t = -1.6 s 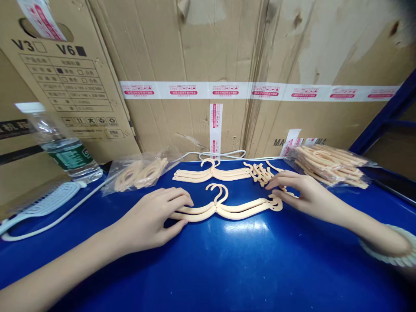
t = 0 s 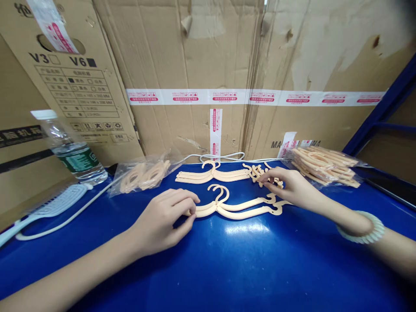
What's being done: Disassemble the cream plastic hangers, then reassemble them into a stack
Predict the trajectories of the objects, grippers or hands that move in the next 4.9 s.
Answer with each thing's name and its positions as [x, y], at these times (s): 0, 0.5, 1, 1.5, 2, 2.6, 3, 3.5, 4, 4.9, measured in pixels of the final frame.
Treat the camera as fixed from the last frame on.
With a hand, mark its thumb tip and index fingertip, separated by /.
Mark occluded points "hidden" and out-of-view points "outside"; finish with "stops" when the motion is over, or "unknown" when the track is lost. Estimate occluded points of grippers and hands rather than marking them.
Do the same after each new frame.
cream plastic hanger: [214, 177] [214, 177] [214, 173] [220, 164] [216, 171] [216, 172] [215, 170] [215, 171] [216, 177] [220, 181]
small cream hanger end piece: hidden hidden hidden hidden hidden [275, 174] [281, 163] [270, 161] [276, 169] [272, 173]
left hand: [190, 213]/[193, 219] [205, 237]/[207, 244] [202, 233]/[205, 241] [190, 198]/[193, 175] [191, 195]/[197, 192] [190, 196]/[196, 193] [190, 193]/[195, 191] [191, 194]/[197, 191] stops
right hand: [266, 183]/[259, 183] [247, 180]/[243, 179] [251, 179]/[252, 181] [266, 184]/[266, 185] [272, 171]/[269, 168] [270, 170]/[264, 170] [294, 152]/[287, 148] [273, 173]/[274, 167] [266, 184]/[265, 184] [266, 184]/[266, 186]

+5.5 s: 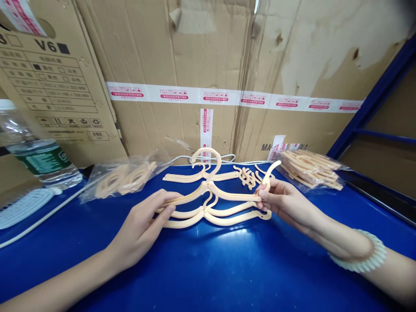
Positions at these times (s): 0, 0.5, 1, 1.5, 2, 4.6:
cream plastic hanger: [208, 183] [203, 174] [199, 204] [200, 229] [202, 218] [202, 218]
small cream hanger end piece: [267, 178] [270, 175] [267, 204] [273, 220] [268, 215] [273, 214]
left hand: [173, 204]/[182, 200] [174, 205]/[179, 196] [159, 202]/[163, 207] [159, 233]/[157, 243] [161, 223]/[162, 230] [182, 270]/[191, 271]
right hand: [255, 192]/[263, 193] [263, 176]/[258, 177] [270, 201]/[267, 198] [274, 219]/[274, 220] [272, 213]/[273, 213] [270, 162]/[263, 156]

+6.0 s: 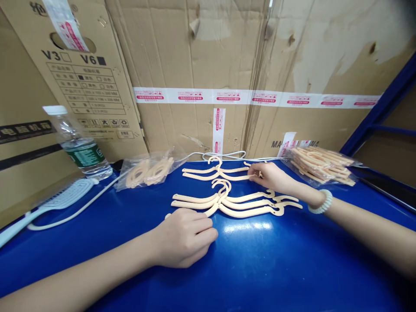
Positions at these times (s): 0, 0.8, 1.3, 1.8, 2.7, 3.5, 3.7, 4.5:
cream plastic hanger: [218, 175] [231, 164] [217, 170] [215, 170] [220, 177] [223, 178] [222, 179] [224, 183]
small cream hanger end piece: [273, 173] [273, 173] [273, 173] [273, 174] [277, 174] [285, 170] [282, 173] [278, 174]
left hand: [209, 236]/[209, 241] [193, 188]/[198, 169] [193, 190]/[197, 190] [193, 190]/[198, 191] [197, 194]/[202, 194] stops
right hand: [251, 177]/[250, 179] [270, 181]/[273, 184] [280, 172]/[276, 171] [279, 178]/[273, 181] [275, 171]/[272, 168] [274, 176]/[273, 179] [270, 179]/[266, 182] [269, 180]/[270, 186]

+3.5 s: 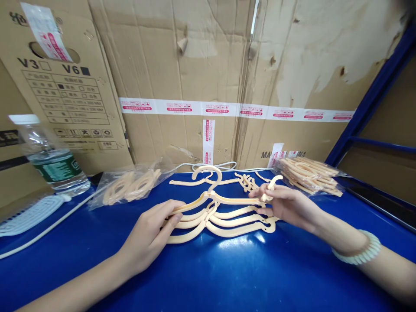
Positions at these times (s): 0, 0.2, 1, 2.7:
cream plastic hanger: [209, 194] [208, 195] [210, 199] [207, 238]
small cream hanger end piece: [271, 185] [268, 188] [264, 190] [279, 233]
left hand: [180, 212]/[186, 214] [181, 213]/[186, 213] [181, 214]/[187, 214] [166, 241]/[166, 251]
right hand: [262, 191]/[262, 193] [259, 193]/[255, 196] [257, 195]/[259, 201] [283, 229]/[273, 228]

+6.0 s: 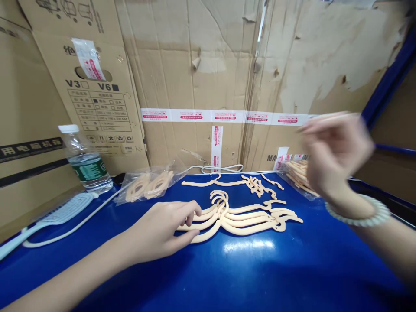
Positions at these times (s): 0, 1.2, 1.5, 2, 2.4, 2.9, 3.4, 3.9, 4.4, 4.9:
cream plastic hanger: [214, 181] [214, 181] [216, 181] [224, 176] [222, 175] [222, 190] [225, 193] [218, 186] stops
small cream hanger end piece: [273, 181] [273, 181] [273, 181] [273, 181] [273, 181] [273, 181] [270, 187] [270, 181] [261, 176] [278, 175]
left hand: [195, 227]/[198, 222] [184, 213]/[190, 221] [183, 213]/[187, 220] [184, 205]/[194, 204] [194, 205]/[201, 191] [197, 209]/[203, 211] [199, 212]/[205, 213] [196, 208]/[202, 209] [195, 206]/[199, 206] [195, 206]/[200, 206]
right hand: [274, 151]/[265, 147] [242, 186]/[238, 186] [242, 184]/[240, 186] [253, 182]/[253, 184] [258, 186]/[261, 189] [267, 182]/[264, 184] [263, 188]/[258, 190] [273, 169]/[268, 174] [266, 177]/[264, 173] [262, 183]/[265, 185]

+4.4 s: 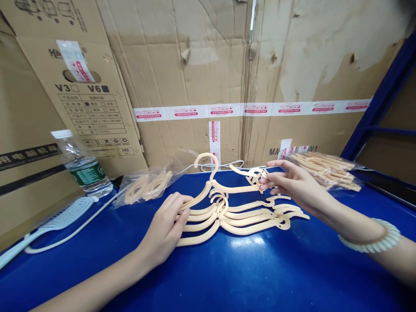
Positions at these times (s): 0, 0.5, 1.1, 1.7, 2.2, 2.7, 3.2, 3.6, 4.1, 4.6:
cream plastic hanger: [211, 183] [211, 184] [214, 188] [213, 188] [210, 183] [218, 187] [223, 191] [219, 188] stops
small cream hanger end piece: [255, 173] [274, 171] [269, 175] [264, 175] [266, 173] [267, 175] [268, 173] [271, 176] [268, 178] [268, 174]
left hand: [189, 207]/[195, 207] [190, 207]/[196, 206] [191, 208]/[197, 208] [190, 208]/[197, 207] [188, 207]/[195, 207] [191, 211]/[199, 208] [192, 215]/[203, 209] stops
right hand: [265, 173]/[263, 169] [261, 180]/[265, 182] [265, 187]/[267, 186] [256, 192]/[263, 189] [256, 189]/[263, 189] [263, 196]/[270, 189] [266, 199]/[270, 190] [264, 187]/[271, 185] [264, 189]/[270, 186] [261, 192]/[269, 187]

